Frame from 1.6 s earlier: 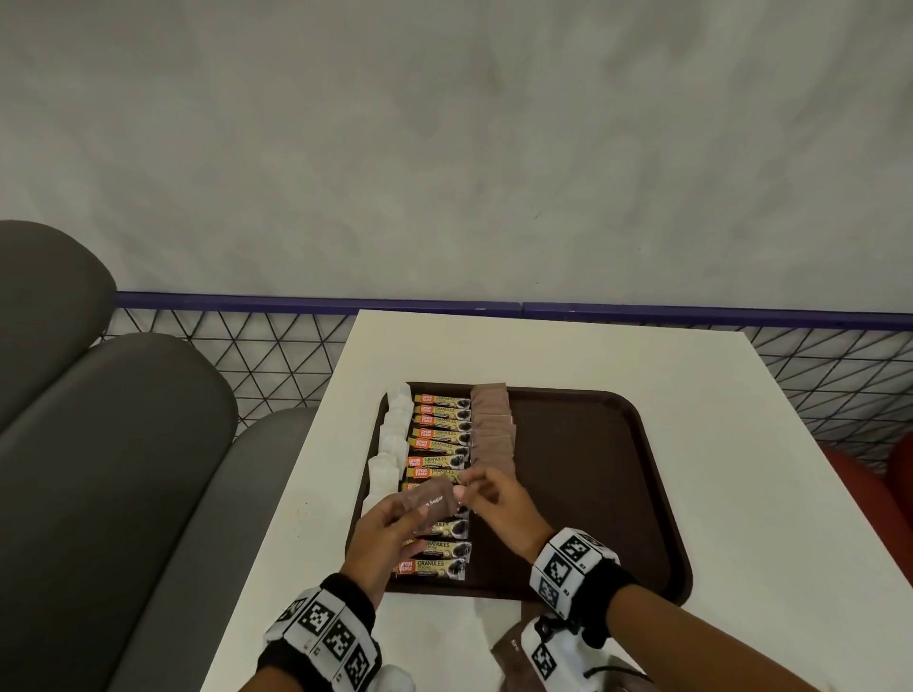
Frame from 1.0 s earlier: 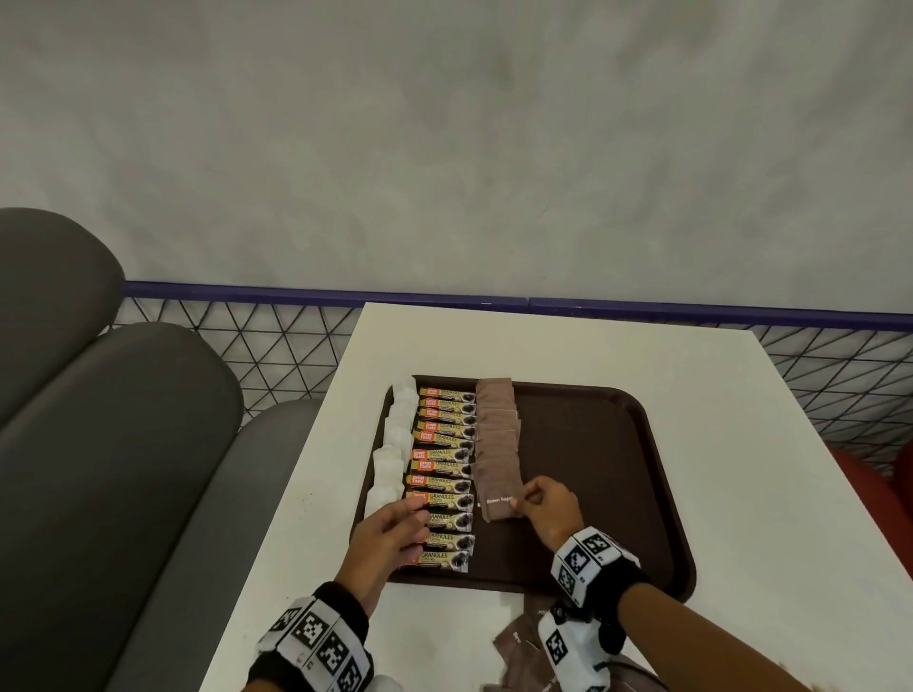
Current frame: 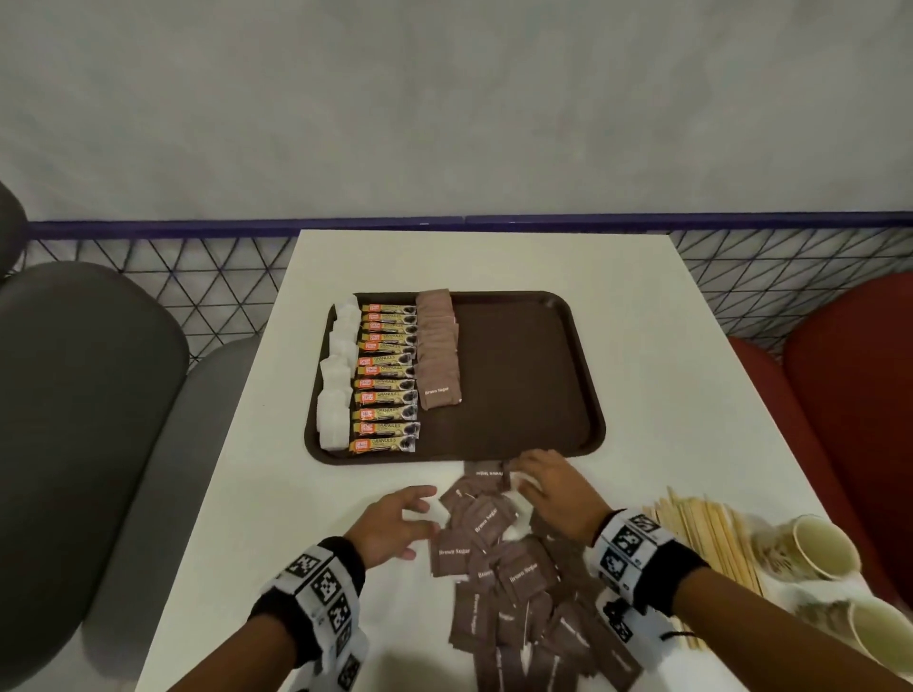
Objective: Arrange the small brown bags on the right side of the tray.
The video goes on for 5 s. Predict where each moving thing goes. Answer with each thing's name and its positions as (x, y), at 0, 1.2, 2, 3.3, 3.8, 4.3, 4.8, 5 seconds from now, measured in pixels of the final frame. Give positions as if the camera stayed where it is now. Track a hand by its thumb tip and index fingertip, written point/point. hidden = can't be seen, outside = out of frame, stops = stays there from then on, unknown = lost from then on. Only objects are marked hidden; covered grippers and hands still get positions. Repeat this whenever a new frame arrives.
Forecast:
small bunch of brown sugar packets: (476, 517) (461, 523) (453, 526) (402, 468) (393, 481) (372, 482) (343, 500) (341, 502)
brown sugar packet: hidden hidden hidden hidden (415, 462) (426, 427) (439, 401) (433, 403)
left hand: (439, 525)/(440, 490) (449, 561)/(439, 503) (426, 530)/(433, 503) (405, 448)/(427, 447) (395, 454)/(416, 456) (374, 449)/(401, 462) (342, 461)/(371, 476) (336, 463)/(366, 478)
right hand: (510, 475)/(507, 470) (458, 567)/(470, 469) (452, 541)/(446, 509) (401, 452)/(398, 445) (397, 468)/(426, 469) (446, 431)/(449, 426) (454, 407)/(456, 399) (453, 404)/(456, 400)

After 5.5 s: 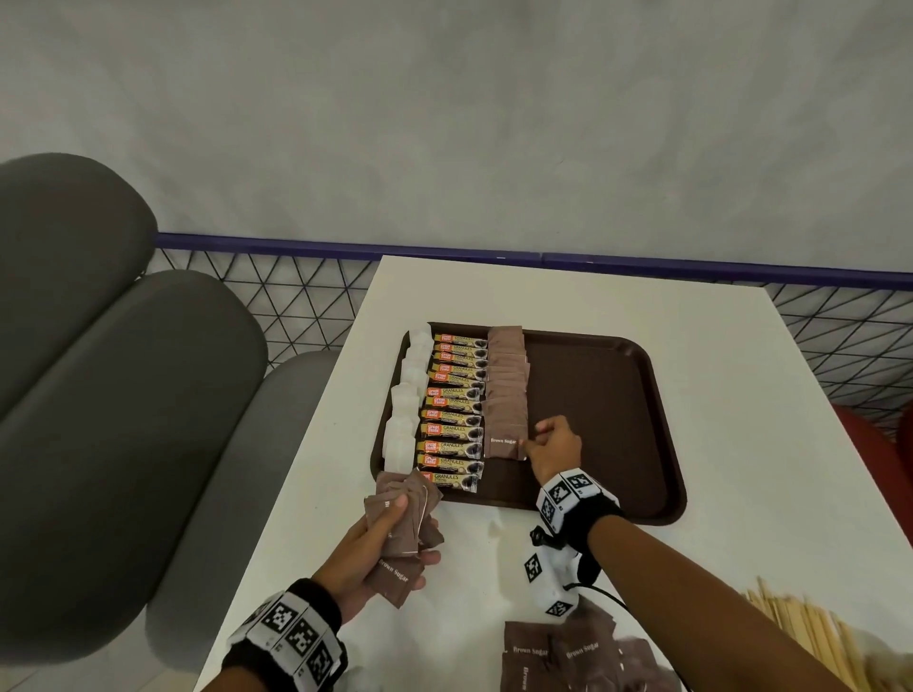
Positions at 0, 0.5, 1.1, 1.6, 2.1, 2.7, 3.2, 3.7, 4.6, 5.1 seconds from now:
small bunch of brown sugar packets: (402, 534) (414, 516) (422, 513) (411, 512) (395, 513) (396, 514) (402, 505) (406, 509) (402, 517) (397, 517)
brown sugar packet: hidden hidden (441, 475) (505, 439) (505, 455) (503, 452) (505, 455) (508, 459) hidden hidden
brown sugar packet: hidden hidden hidden hidden hidden hidden (417, 502) (424, 501) (511, 456) (504, 458)
left hand: (409, 497)/(434, 514) (424, 481)/(443, 489) (424, 475)/(447, 478) (420, 487)/(434, 479) (406, 491)/(416, 480) (405, 497)/(424, 483) (419, 497)/(418, 475) (425, 495)/(428, 475) (410, 500)/(423, 488) (409, 503)/(416, 489)
right hand: (523, 439)/(533, 432) (437, 483)/(438, 453) (436, 491)/(439, 466) (509, 444)/(504, 435) (524, 446)/(512, 448) (519, 443)/(516, 428) (454, 446)/(463, 454) (428, 512)/(450, 499) (525, 450)/(522, 445) (525, 450)/(520, 442)

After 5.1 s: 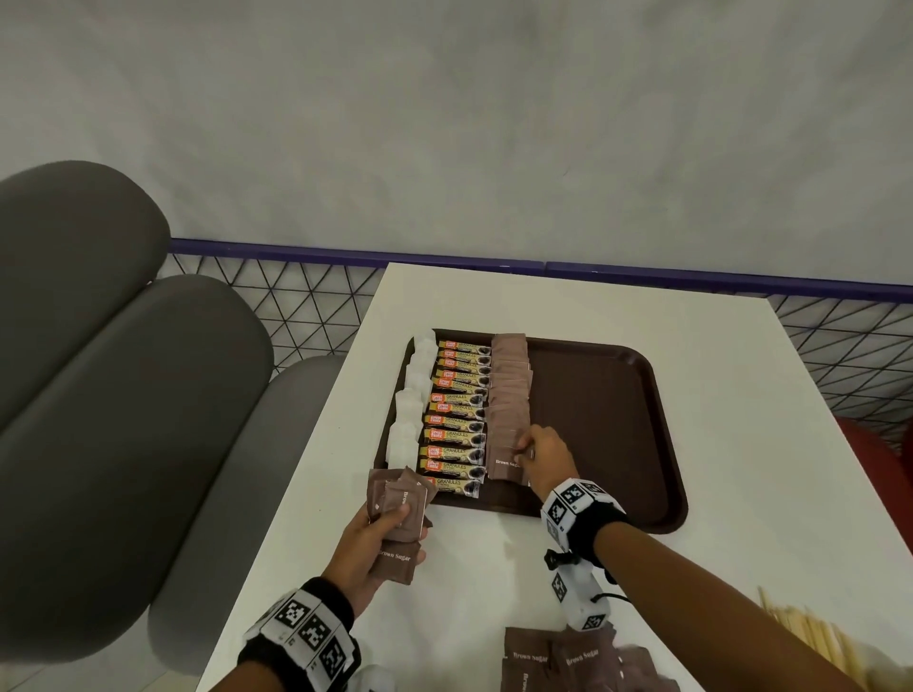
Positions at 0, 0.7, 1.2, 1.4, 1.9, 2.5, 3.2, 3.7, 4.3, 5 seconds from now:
small bunch of brown sugar packets: (399, 521) (408, 509) (414, 505) (405, 507) (397, 509) (405, 508) (390, 515) (398, 510) (407, 506) (439, 493)
brown sugar packet: hidden (418, 485) (462, 481) (512, 459) (505, 471) hidden hidden hidden hidden hidden
brown sugar packet: hidden hidden (430, 484) (422, 485) (415, 486) (429, 483) (511, 472) (503, 483) stops
left hand: (412, 506)/(419, 493) (429, 497)/(428, 479) (425, 486)/(430, 477) (412, 488)/(419, 479) (402, 490)/(411, 482) (415, 487)/(421, 475) (401, 493)/(414, 485) (417, 495)/(420, 486) (423, 494)/(426, 478) (444, 457)/(462, 467)
right hand: (527, 456)/(522, 449) (426, 484)/(451, 493) (469, 468)/(476, 466) (517, 460)/(518, 444) (515, 459)/(495, 453) (452, 457)/(458, 457) (522, 466)/(513, 460) (508, 473)/(492, 462) (494, 472)/(499, 442) (454, 474)/(467, 473)

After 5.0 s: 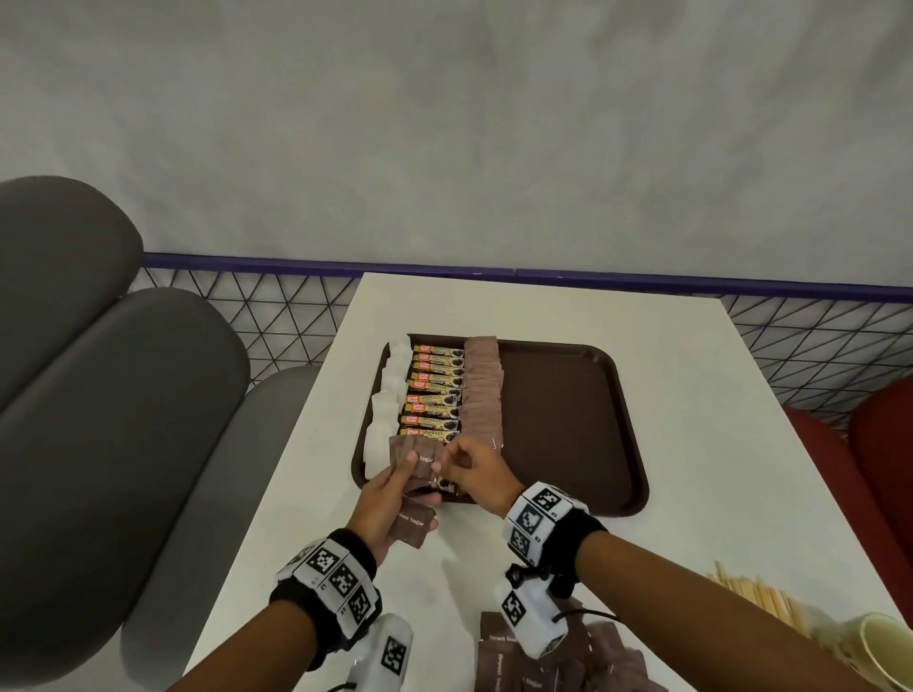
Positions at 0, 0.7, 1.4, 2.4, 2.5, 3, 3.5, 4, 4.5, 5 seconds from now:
small bunch of brown sugar packets: (414, 485) (438, 437) (395, 432) (416, 424) (421, 425) hidden hidden hidden hidden hidden
brown sugar packet: (427, 457) (459, 417) (519, 347) (514, 343) (514, 343) (514, 343) (514, 343) hidden hidden hidden
brown sugar packet: hidden hidden (396, 397) (420, 391) (428, 392) (491, 366) (520, 353) (514, 353) (513, 345) (513, 345)
brown sugar packet: hidden (438, 466) (391, 456) (412, 449) (416, 447) (414, 434) (398, 441) (398, 438) (415, 423) (432, 396)
left hand: (418, 450)/(436, 460) (453, 420)/(456, 414) (405, 416)/(410, 414) (426, 407)/(423, 403) (429, 405)/(430, 400) (417, 417)/(421, 387) (404, 426)/(389, 388) (402, 414)/(386, 380) (418, 404)/(397, 366) (420, 398)/(425, 393)
right hand: (428, 467)/(440, 465) (461, 425)/(464, 419) (532, 351)/(531, 349) (479, 368)/(480, 366) (465, 372)/(461, 367) (501, 373)/(504, 371) (534, 361)/(535, 359) (524, 359)/(530, 355) (451, 382)/(452, 378) (443, 395)/(447, 386)

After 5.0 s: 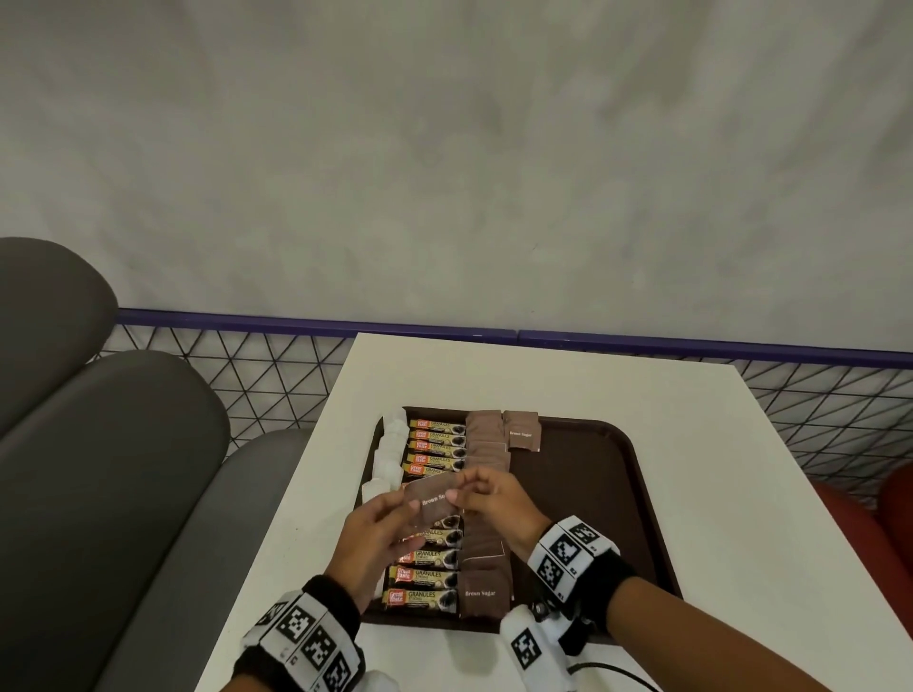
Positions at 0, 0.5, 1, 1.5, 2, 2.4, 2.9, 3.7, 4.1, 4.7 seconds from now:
brown sugar packet: (432, 499) (513, 459) (526, 443) stops
large bunch of brown sugar packets: hidden hidden hidden hidden outside outside outside outside outside (497, 636)
left hand: (418, 505)/(424, 497) (420, 501)/(423, 488) (407, 513)/(411, 500) (407, 529)/(409, 515) (457, 677)/(464, 656) outside outside outside/(503, 683) outside/(491, 660) (510, 649)/(502, 615)
right hand: (445, 497)/(449, 487) (525, 464)/(528, 460) (537, 445)/(536, 442) (537, 442)/(545, 443) (568, 553)/(571, 532) outside outside outside outside (504, 670)/(498, 605)

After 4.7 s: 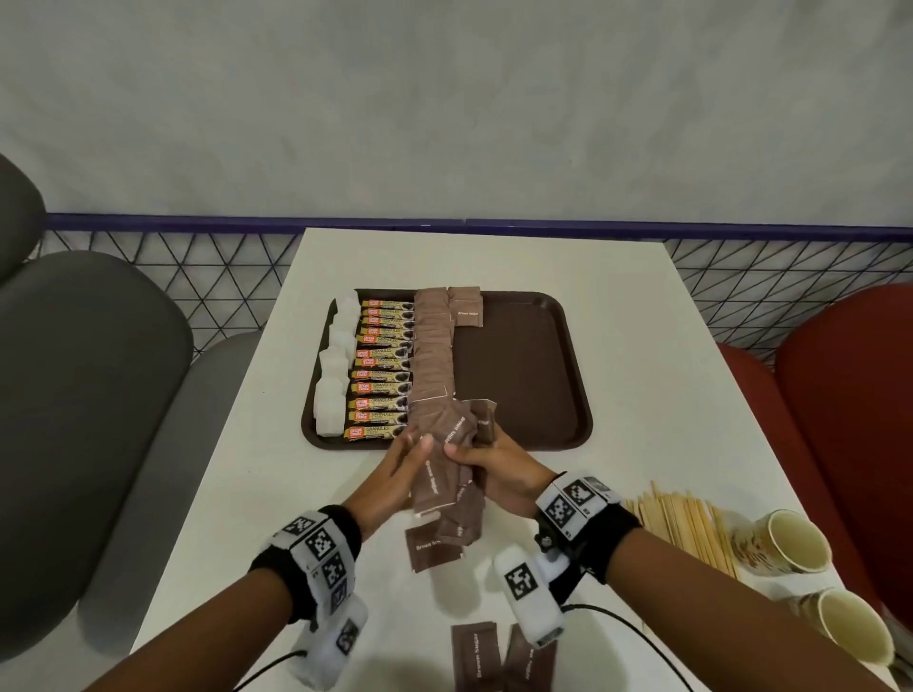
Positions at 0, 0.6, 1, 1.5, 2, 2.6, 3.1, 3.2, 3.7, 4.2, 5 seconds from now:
large bunch of brown sugar packets: (447, 464) (410, 473) (391, 467) (390, 461) (366, 459) (345, 469) (352, 454) (355, 450) (360, 444) (352, 446) (352, 449)
brown sugar packet: hidden (455, 424) (442, 425) (414, 421) (474, 325) (468, 321) stops
brown sugar packet: hidden hidden hidden hidden (369, 400) (350, 400) (361, 396) (365, 396) (376, 394) (462, 341) (495, 326)
left hand: (437, 429)/(438, 422) (415, 439)/(433, 446) (399, 430)/(414, 436) (406, 424)/(412, 415) (377, 411)/(387, 406) (356, 412)/(365, 407) (359, 407)/(370, 398) (363, 406)/(372, 395) (376, 405)/(378, 391) (370, 411)/(371, 401) (368, 406)/(373, 397)
right hand: (436, 451)/(436, 419) (448, 428)/(443, 434) (451, 421)/(454, 426) (428, 421)/(434, 412) (488, 330)/(491, 324) (477, 323)/(480, 319) (476, 321)/(486, 316) (468, 329)/(472, 324) (391, 400)/(398, 394) (465, 333)/(468, 330) (505, 326)/(506, 321)

